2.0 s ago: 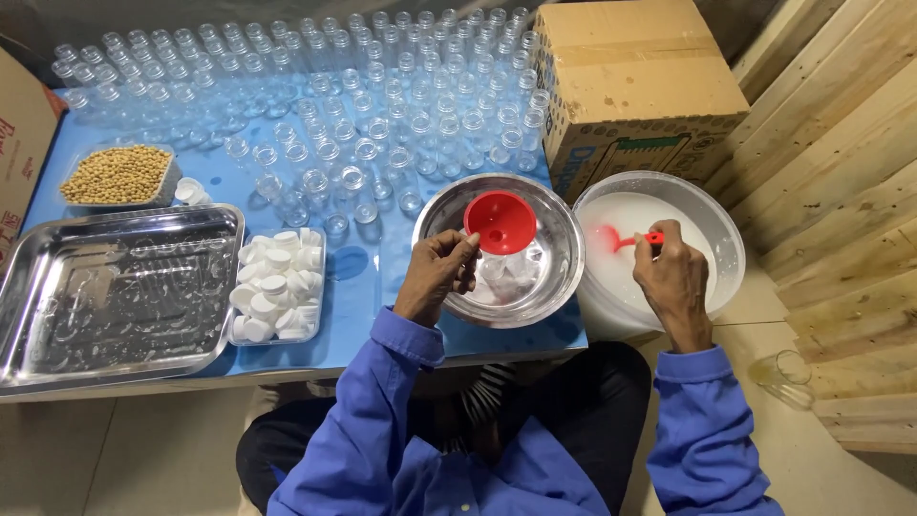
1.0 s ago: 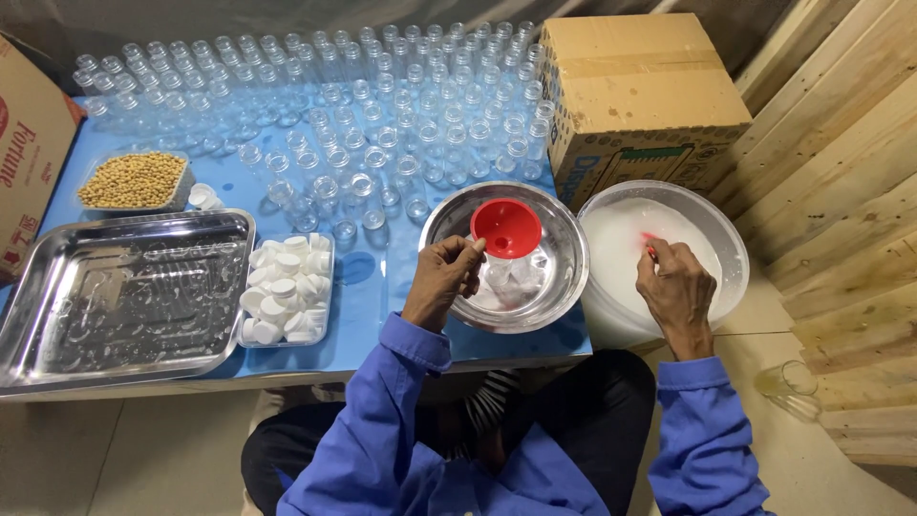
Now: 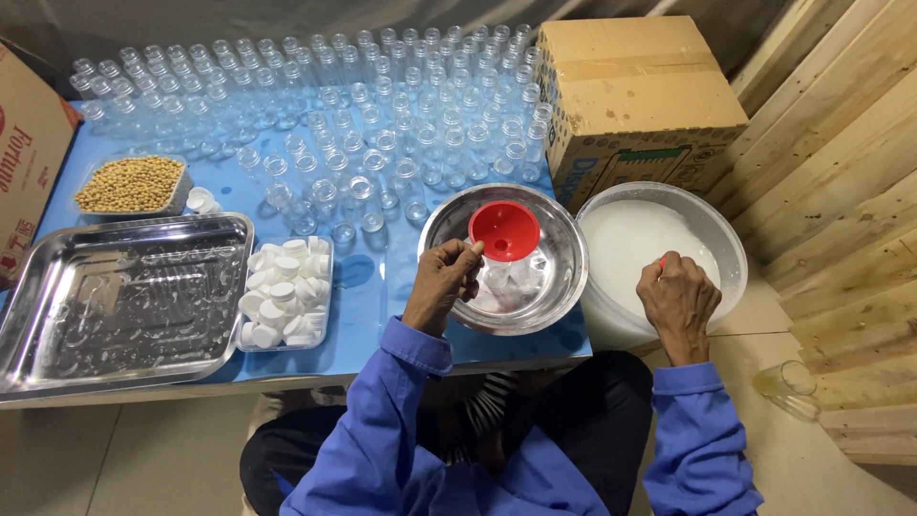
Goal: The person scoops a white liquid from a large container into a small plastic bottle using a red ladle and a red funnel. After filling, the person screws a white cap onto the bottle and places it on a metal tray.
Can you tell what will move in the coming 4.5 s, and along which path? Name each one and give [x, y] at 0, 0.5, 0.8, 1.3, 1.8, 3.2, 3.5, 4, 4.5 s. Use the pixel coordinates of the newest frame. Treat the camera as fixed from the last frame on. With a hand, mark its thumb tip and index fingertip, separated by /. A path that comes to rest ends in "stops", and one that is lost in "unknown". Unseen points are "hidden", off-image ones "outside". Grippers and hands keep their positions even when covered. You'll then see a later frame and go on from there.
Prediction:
red ladle: [661, 267] [633, 254] [663, 264] [627, 242] [655, 270] [651, 248] [645, 248] [654, 243] [655, 246]
right hand: [663, 267]/[665, 276] [640, 259]/[642, 255] [662, 264]/[663, 268] [645, 259]/[641, 249] [651, 272]/[651, 280] [695, 247]/[687, 245] [686, 248]/[681, 247] [705, 244]/[697, 243] [718, 241]/[705, 240]

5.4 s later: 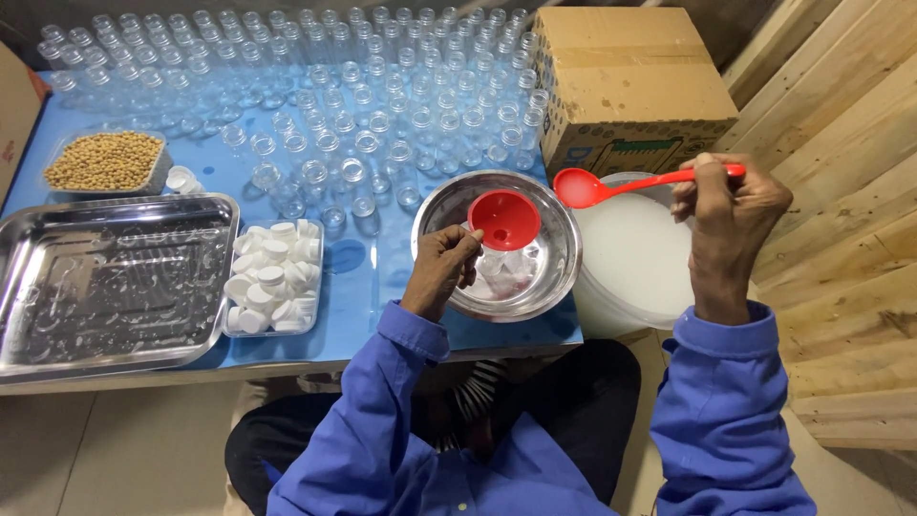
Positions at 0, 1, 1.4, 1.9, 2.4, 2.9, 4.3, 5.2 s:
red ladle: [619, 188] [532, 230] [541, 230] [643, 234] [629, 248] [637, 244] [531, 235] [635, 239]
right hand: [702, 161]/[684, 170] [553, 266]/[548, 263] [573, 265]/[568, 258] [693, 243]/[681, 242] [667, 249]/[661, 249] [682, 245]/[674, 245] [542, 276]/[540, 271] [672, 255]/[667, 250]

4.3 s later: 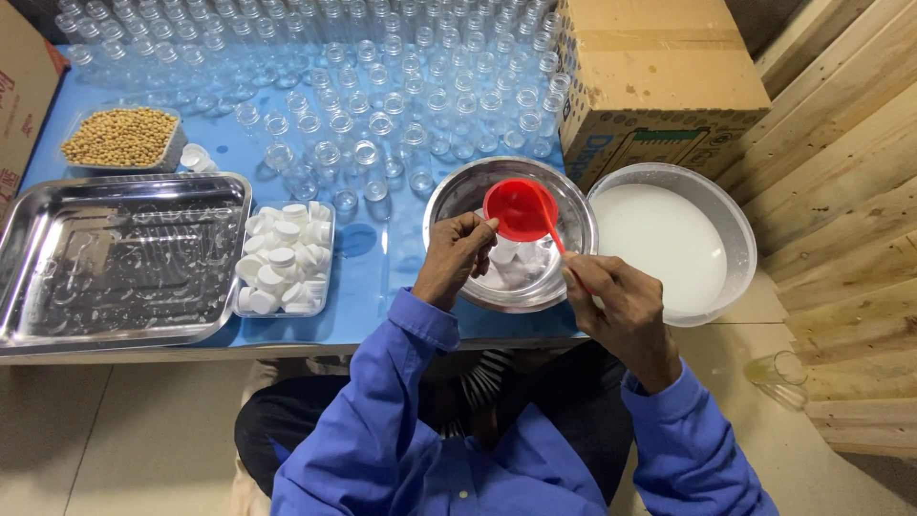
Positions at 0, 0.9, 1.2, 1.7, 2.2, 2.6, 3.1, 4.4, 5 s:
red ladle: [549, 222] [656, 231] [648, 239] [646, 240] [647, 239] [667, 218] [592, 200] [646, 246] [644, 245]
right hand: [559, 264]/[557, 260] [693, 249]/[688, 243] [682, 255]/[676, 249] [680, 254]/[674, 249] [689, 248]/[682, 246] [726, 223]/[713, 224] [651, 216]/[644, 212] [674, 249]/[671, 251] [676, 249]/[673, 250]

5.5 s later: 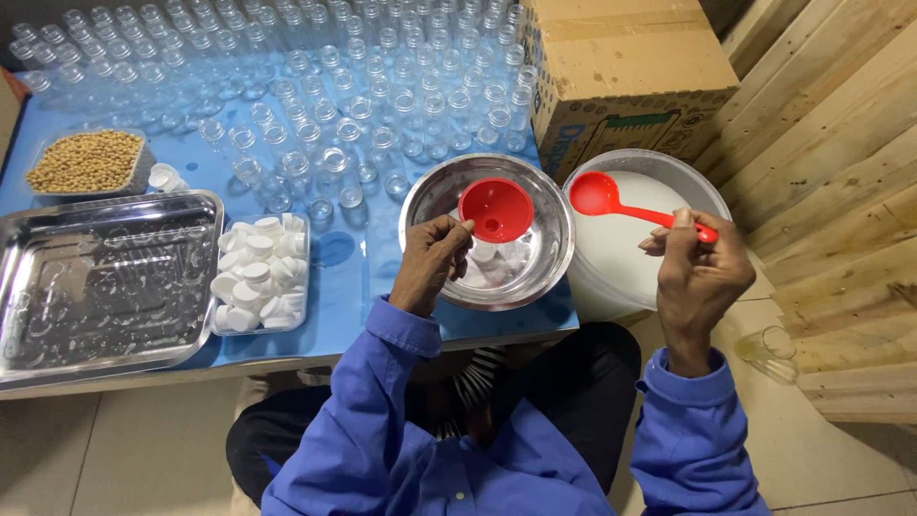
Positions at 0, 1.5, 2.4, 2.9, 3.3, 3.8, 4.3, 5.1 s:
red ladle: [623, 208] [619, 224] [615, 231] [626, 208] [563, 199] [519, 222] [614, 204] [616, 230]
right hand: [684, 214]/[676, 217] [651, 237]/[649, 231] [648, 232]/[644, 235] [685, 207]/[674, 211] [622, 207]/[617, 204] [530, 266]/[526, 260] [655, 233]/[651, 227] [639, 237]/[637, 235]

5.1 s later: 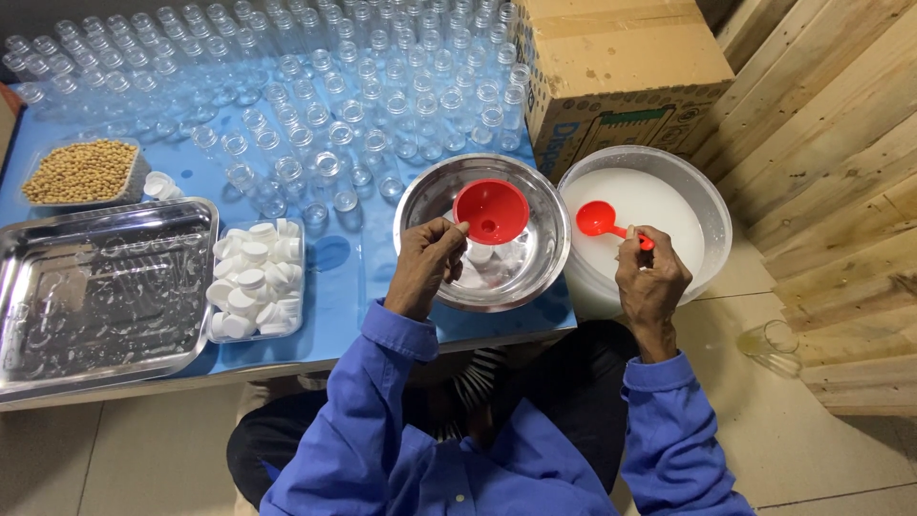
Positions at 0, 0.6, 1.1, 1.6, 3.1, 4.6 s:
red ladle: [612, 226] [610, 228] [621, 212] [553, 199] [610, 229] [522, 220]
right hand: [636, 233]/[633, 231] [633, 231]/[632, 231] [671, 215]/[663, 217] [603, 212]/[601, 211] [630, 237]/[628, 232] [534, 268]/[532, 262]

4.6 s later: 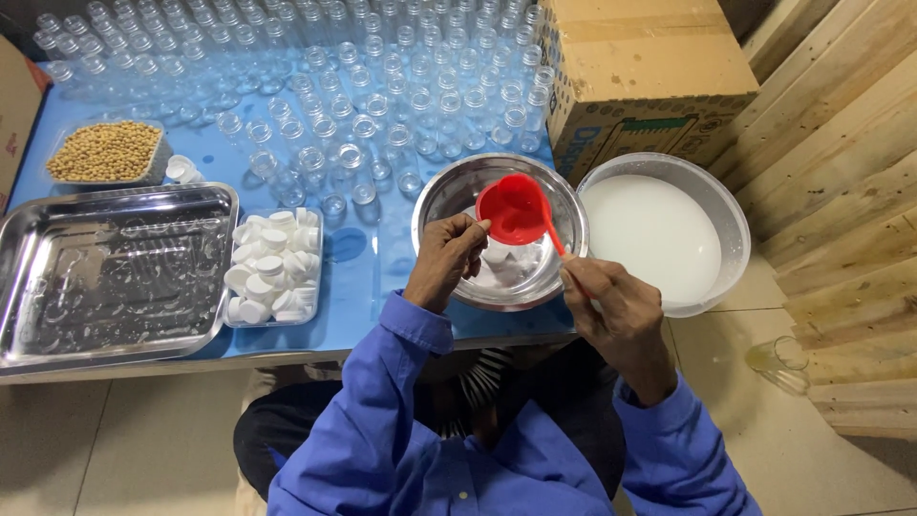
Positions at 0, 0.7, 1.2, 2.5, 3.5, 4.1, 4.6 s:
red ladle: [547, 221] [636, 236] [628, 242] [569, 211] [659, 207] [633, 219] [619, 222]
right hand: [557, 269]/[555, 263] [669, 248]/[669, 247] [646, 253]/[646, 249] [607, 239]/[608, 230] [713, 245]/[706, 233] [656, 218]/[655, 219] [638, 223]/[637, 224]

